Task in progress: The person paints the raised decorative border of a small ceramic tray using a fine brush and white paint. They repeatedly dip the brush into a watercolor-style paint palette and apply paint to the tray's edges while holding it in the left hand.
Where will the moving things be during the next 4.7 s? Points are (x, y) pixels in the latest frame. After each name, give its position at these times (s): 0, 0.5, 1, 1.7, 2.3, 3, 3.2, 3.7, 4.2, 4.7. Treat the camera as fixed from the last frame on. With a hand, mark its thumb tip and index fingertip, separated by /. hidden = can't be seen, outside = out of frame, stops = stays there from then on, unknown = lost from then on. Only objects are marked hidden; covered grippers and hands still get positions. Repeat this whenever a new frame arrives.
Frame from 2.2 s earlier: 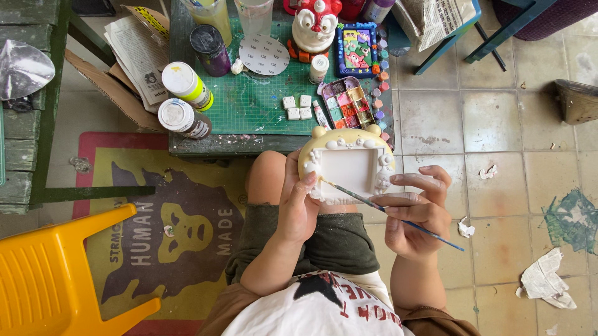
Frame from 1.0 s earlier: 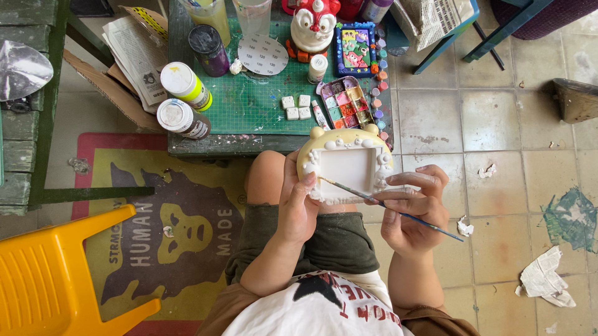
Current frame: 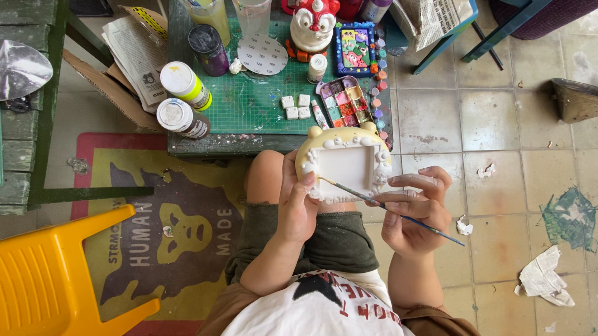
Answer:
thin blue-handled paintbrush: (392, 211) (390, 212) (388, 213) (392, 210) (409, 212) (396, 209) (390, 207) stops
right hand: (390, 199)/(397, 205) (388, 198)/(394, 206) (386, 200)/(391, 205) (390, 199)/(396, 205) (409, 204)/(415, 206) (396, 205)/(402, 210) (390, 201)/(395, 206) (390, 202)/(393, 205) stops

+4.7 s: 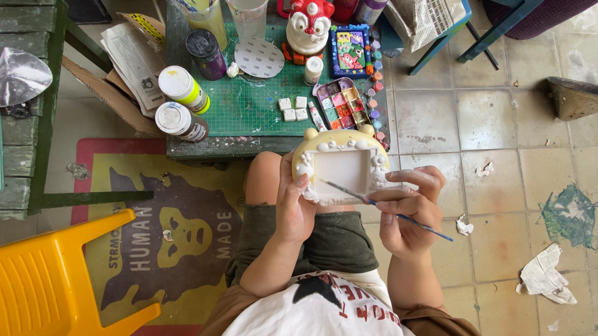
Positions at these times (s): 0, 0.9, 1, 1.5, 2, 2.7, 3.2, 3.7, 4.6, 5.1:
yellow and white ceramic tray: (340, 168) (340, 166) (338, 164) (337, 163) (338, 162) (336, 157) (338, 152) (338, 154) (318, 141) (294, 128)
thin blue-handled paintbrush: (384, 208) (371, 198) (377, 205) (367, 193) (361, 198) (375, 193) (387, 181) (370, 191) (450, 162) (379, 107)
left hand: (304, 178)/(304, 149) (302, 177)/(305, 150) (303, 175)/(303, 147) (301, 175)/(302, 148) (303, 174)/(304, 150) (308, 171)/(304, 148) (315, 167)/(307, 142) (312, 170)/(303, 145) (290, 154)/(285, 134) (274, 141)/(264, 125)
right hand: (382, 202)/(386, 205) (371, 195)/(372, 198) (374, 195)/(377, 200) (367, 190)/(369, 191) (361, 194)/(364, 197) (376, 188)/(374, 191) (386, 180)/(384, 179) (375, 187)/(374, 191) (461, 173)/(461, 172) (375, 110)/(375, 106)

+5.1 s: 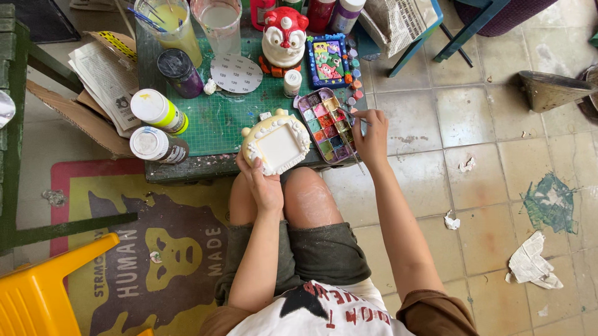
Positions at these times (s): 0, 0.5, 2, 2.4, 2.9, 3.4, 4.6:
yellow and white ceramic tray: (277, 145) (276, 145) (283, 147) (292, 150) stops
thin blue-handled paintbrush: (360, 117) (351, 110) (372, 131) (312, 177) (311, 172) (314, 176) (317, 171)
left hand: (256, 160)/(245, 143) (259, 159)/(248, 143) (259, 162)/(252, 143) (268, 165)/(263, 144) stops
right hand: (356, 120)/(356, 117) (345, 111)/(347, 109) (385, 131)/(382, 133) (322, 181)/(318, 178) (319, 175)/(315, 171) (321, 178)/(319, 176) (324, 174)/(322, 173)

